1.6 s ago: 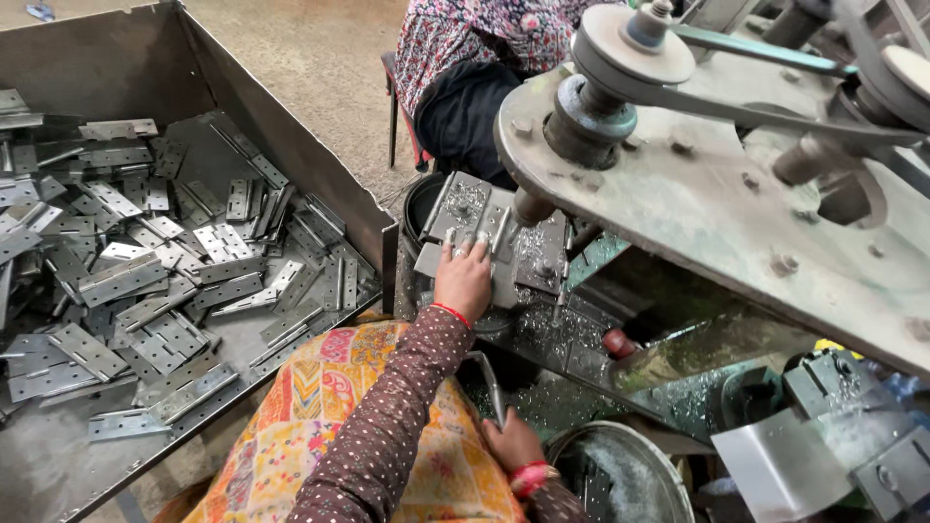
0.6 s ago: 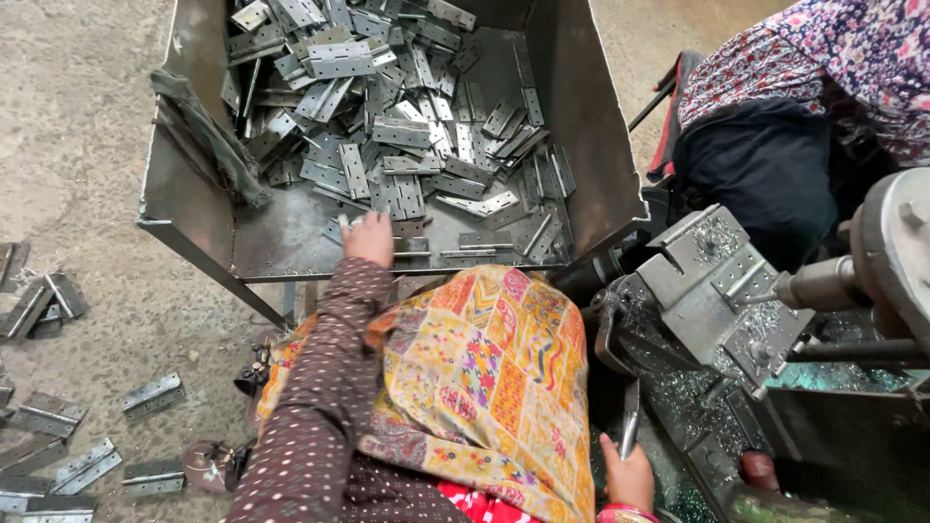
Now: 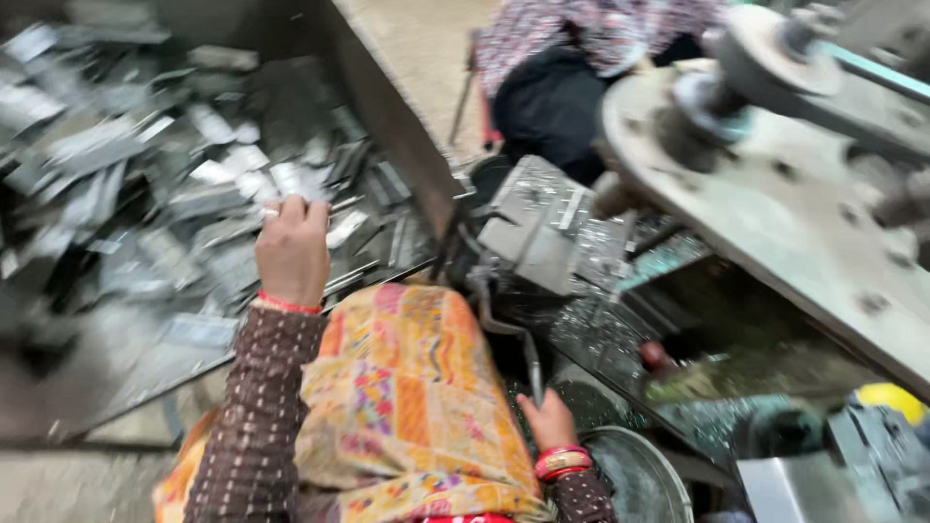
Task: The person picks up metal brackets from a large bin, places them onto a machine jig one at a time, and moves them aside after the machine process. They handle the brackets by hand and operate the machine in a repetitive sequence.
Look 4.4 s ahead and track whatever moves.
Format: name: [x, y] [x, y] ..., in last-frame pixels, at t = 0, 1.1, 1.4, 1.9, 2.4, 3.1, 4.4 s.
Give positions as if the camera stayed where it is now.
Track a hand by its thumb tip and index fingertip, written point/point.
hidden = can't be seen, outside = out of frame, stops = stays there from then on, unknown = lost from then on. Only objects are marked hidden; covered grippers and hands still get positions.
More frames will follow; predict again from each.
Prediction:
steel hinge bracket: [295, 189] [543, 258] [551, 254] [553, 246] [556, 230] [564, 229] [571, 202]
left hand: [315, 224]/[320, 217] [536, 283]/[535, 260] [540, 270]/[535, 259] [544, 267]/[540, 253] [549, 254]/[542, 240] [547, 257]/[545, 247] [556, 238]/[555, 231]
right hand: [520, 397]/[534, 401] [526, 381]/[549, 389] [526, 382]/[550, 388] [527, 384]/[549, 385] [509, 392]/[524, 398] [519, 397]/[537, 401] [514, 399]/[532, 405]

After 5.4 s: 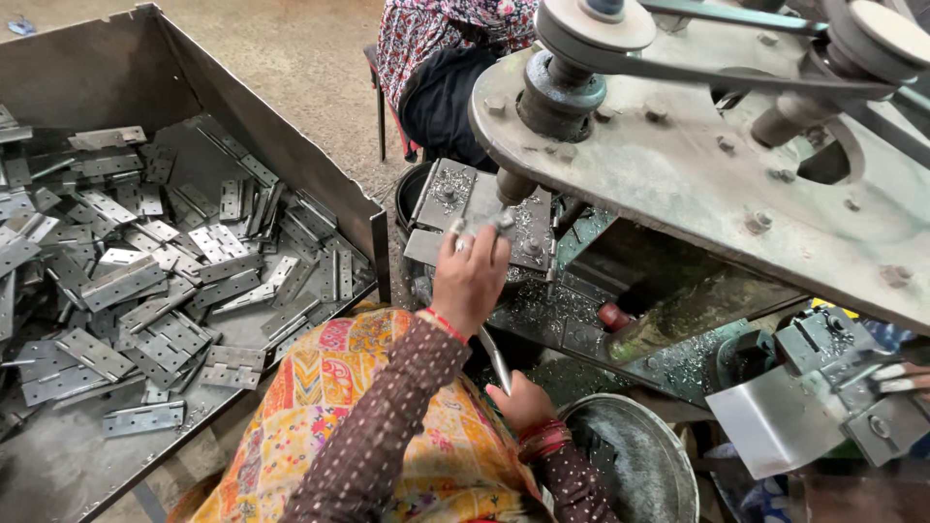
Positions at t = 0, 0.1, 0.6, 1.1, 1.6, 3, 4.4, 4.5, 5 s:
bent metal lever handle: [496, 359] [497, 358] [498, 360] [498, 355] [494, 362] [492, 371] [516, 363] [518, 360] [506, 371]
steel hinge bracket: [480, 228] [468, 234] [478, 250] [477, 237] [474, 233] [480, 208] [493, 195] stops
steel hinge bracket: [232, 366] [232, 366] [232, 366] [232, 366] [232, 366] [232, 366] [236, 362] [235, 353] [337, 236]
left hand: [498, 251]/[496, 245] [489, 263]/[489, 251] [478, 274]/[470, 251] [476, 256]/[473, 243] [475, 253]/[470, 240] [482, 239]/[479, 229] [236, 356]/[250, 330] [243, 348]/[256, 332] [339, 260]/[342, 246]
right hand: [489, 387]/[510, 390] [491, 387]/[512, 390] [490, 388]/[514, 389] [489, 385]/[513, 385] [486, 388]/[508, 389] [484, 398]/[505, 394] [507, 394]/[521, 398] [509, 393]/[522, 397] [498, 397]/[513, 399]

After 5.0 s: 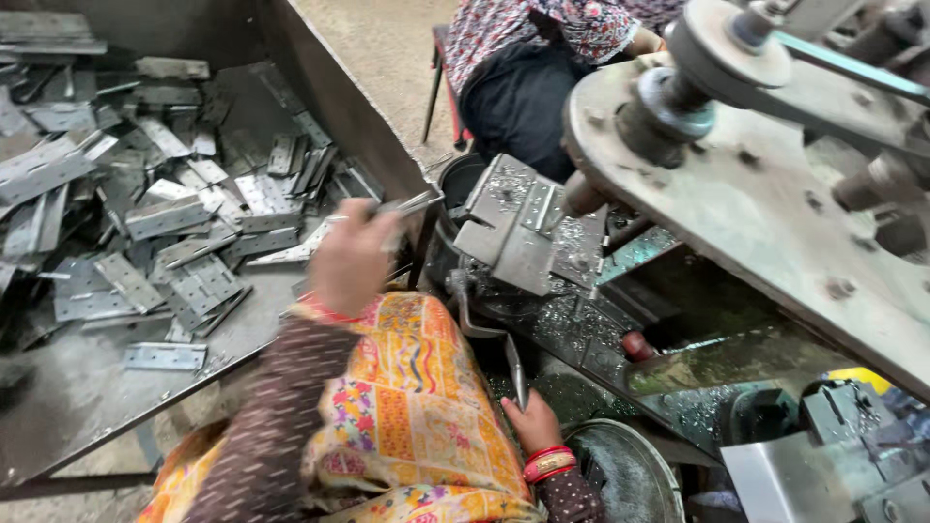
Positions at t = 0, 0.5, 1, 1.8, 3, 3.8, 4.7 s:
steel hinge bracket: [395, 212] [529, 258] [533, 229] [531, 231] [540, 218] [535, 256] [527, 257]
left hand: [388, 235]/[394, 222] [530, 299]/[513, 264] [525, 259]/[521, 246] [524, 257]/[522, 248] [527, 250]/[526, 245] [526, 303]/[526, 281] [526, 293]/[518, 261]

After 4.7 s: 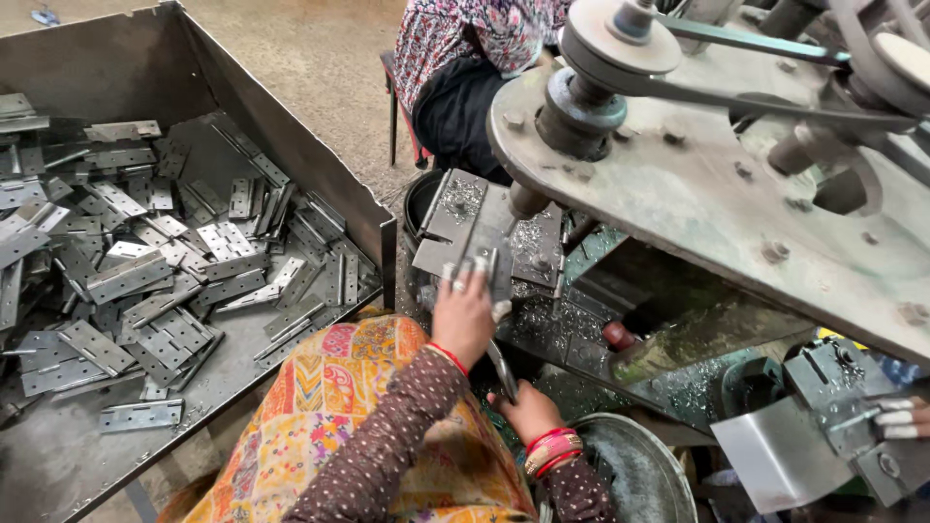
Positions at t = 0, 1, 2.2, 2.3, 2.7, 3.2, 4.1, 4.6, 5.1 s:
steel hinge bracket: [484, 264] [488, 240] [489, 218] [488, 218] [489, 212] [497, 196] stops
steel hinge bracket: [285, 344] [285, 344] [285, 344] [285, 344] [285, 344] [285, 344] [323, 255] [485, 270] [489, 239]
left hand: [492, 300]/[479, 268] [490, 262]/[486, 248] [488, 249]/[486, 240] [486, 255]/[484, 243] [498, 248]/[496, 247] [315, 292]/[318, 287] [312, 274]/[310, 263] [494, 306]/[476, 278] [485, 260]/[479, 242]
right hand: [491, 395]/[515, 396] [486, 400]/[505, 397] [482, 403]/[499, 405] [486, 403]/[504, 404] [489, 404]/[506, 403] [506, 405]/[526, 415] [498, 405]/[516, 408] [495, 396]/[520, 397] [495, 392]/[520, 394]

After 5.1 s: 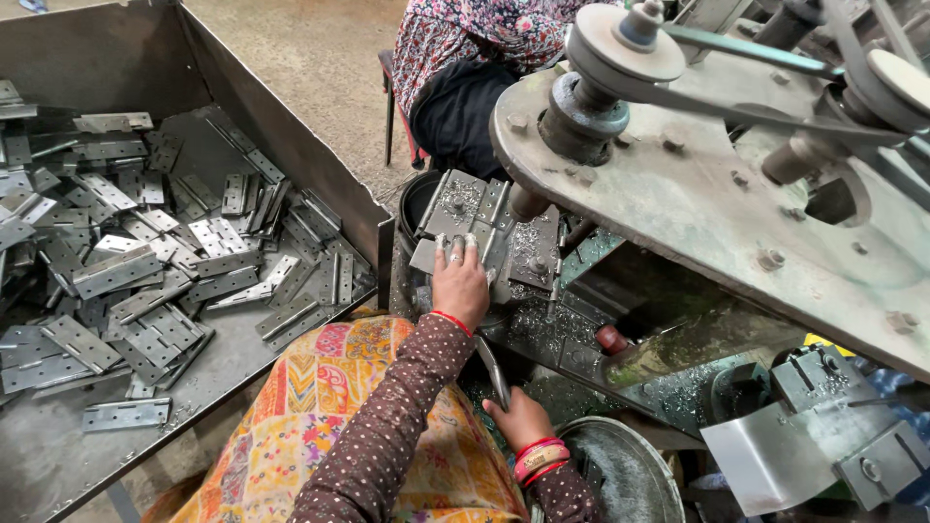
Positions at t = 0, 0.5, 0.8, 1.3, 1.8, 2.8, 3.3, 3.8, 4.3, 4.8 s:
bent metal lever handle: [496, 375] [490, 378] [487, 387] [492, 376] [491, 383] [484, 399] [484, 394] [494, 378] stops
steel hinge bracket: [482, 251] [479, 248] [481, 251] [481, 250] [485, 244] [486, 234] [486, 222] [485, 297] [481, 265] [478, 262]
left hand: [478, 272]/[472, 254] [478, 268]/[471, 257] [477, 275]/[470, 265] [476, 276]/[468, 259] [479, 272]/[473, 259] [481, 268]/[479, 262] [485, 256]/[483, 256] [484, 331]/[484, 307] [485, 291]/[486, 278] [484, 281]/[475, 258]
right hand: [485, 403]/[510, 405] [482, 408]/[499, 410] [480, 413]/[498, 414] [483, 403]/[506, 405] [482, 409]/[500, 408] [475, 417]/[491, 417] [476, 414]/[491, 411] [483, 404]/[505, 406] stops

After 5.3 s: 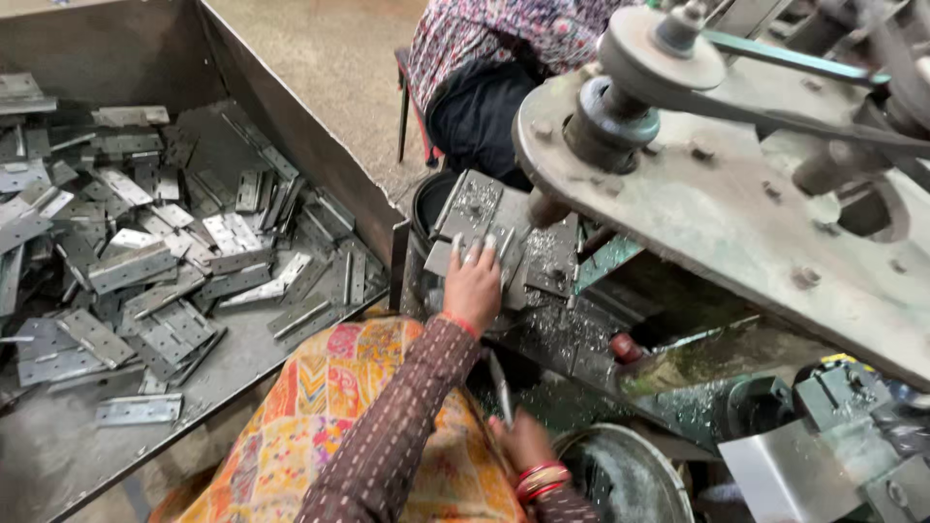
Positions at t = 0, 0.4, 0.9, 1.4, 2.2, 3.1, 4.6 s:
steel hinge bracket: [498, 250] [498, 240] [499, 232] [494, 222] [508, 213] stops
steel hinge bracket: [298, 315] [298, 315] [298, 315] [298, 315] [290, 325] [471, 279] [502, 244]
left hand: [493, 274]/[492, 255] [491, 270]/[490, 261] [493, 265]/[492, 256] [504, 263]/[502, 259] [295, 334]/[276, 308] [473, 289]/[458, 263] [499, 270]/[496, 263]

